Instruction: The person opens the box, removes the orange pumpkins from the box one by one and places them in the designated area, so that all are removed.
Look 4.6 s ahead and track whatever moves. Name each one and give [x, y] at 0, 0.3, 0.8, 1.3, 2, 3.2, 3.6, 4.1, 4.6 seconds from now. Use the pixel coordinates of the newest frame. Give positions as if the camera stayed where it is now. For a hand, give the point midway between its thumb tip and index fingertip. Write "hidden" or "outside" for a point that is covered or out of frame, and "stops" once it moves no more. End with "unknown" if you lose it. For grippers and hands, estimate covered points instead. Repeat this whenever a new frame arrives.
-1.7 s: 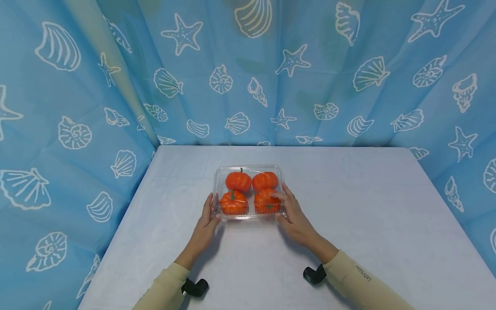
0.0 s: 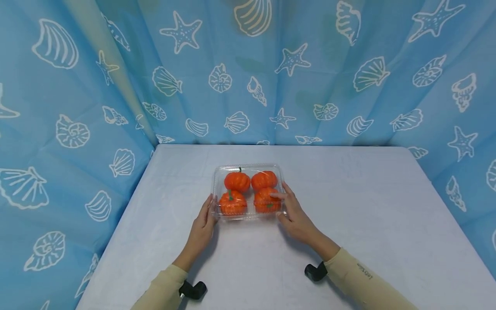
right hand: [278, 202] [278, 202] [278, 201] [279, 201] [279, 201] [282, 194] [282, 186] [282, 176] [282, 166]

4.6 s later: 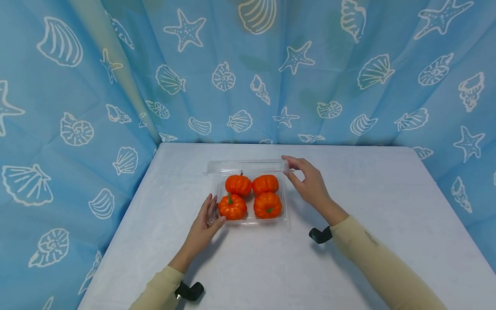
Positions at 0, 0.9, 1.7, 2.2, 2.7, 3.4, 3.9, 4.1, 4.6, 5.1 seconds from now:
right hand: [286, 164] [286, 145] [288, 136] [285, 147] [284, 156] [284, 161] [284, 165] [280, 171] [273, 183] [270, 195]

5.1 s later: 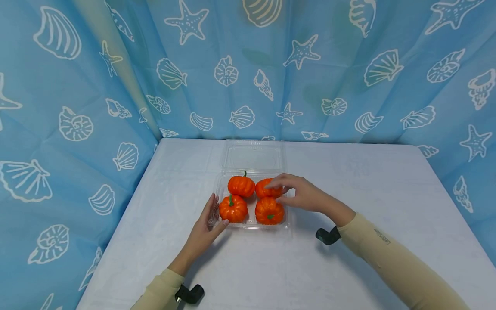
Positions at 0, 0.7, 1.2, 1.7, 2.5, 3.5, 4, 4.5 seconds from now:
small orange pumpkin: [269, 211] [268, 211] [269, 211] [268, 210] [270, 206] [290, 189] [305, 181] [310, 181]
right hand: [273, 193] [271, 208] [272, 209] [273, 207] [276, 202] [298, 186] [312, 177] [316, 178]

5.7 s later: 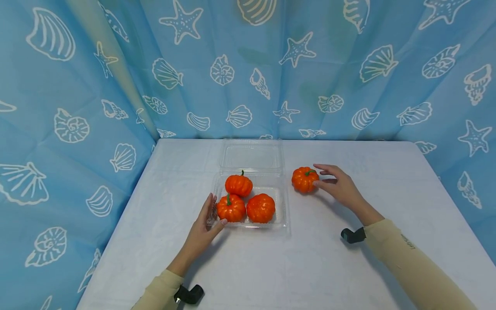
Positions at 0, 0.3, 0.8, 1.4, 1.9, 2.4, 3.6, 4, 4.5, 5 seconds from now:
right hand: [315, 173] [316, 170] [305, 172] [286, 184] [269, 204] [265, 213] [264, 203] stops

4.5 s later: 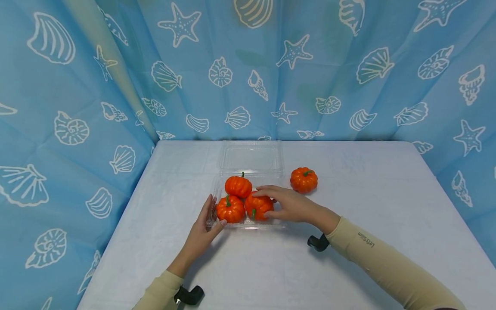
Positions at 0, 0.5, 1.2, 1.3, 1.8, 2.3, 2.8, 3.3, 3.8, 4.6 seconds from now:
small orange pumpkin: [259, 206] [259, 207] [262, 202] [264, 200] [275, 194] [290, 187] [307, 182] [309, 190] [304, 200] [305, 205]
right hand: [262, 204] [262, 206] [266, 200] [268, 198] [281, 191] [297, 183] [315, 177] [317, 185] [312, 195] [314, 199]

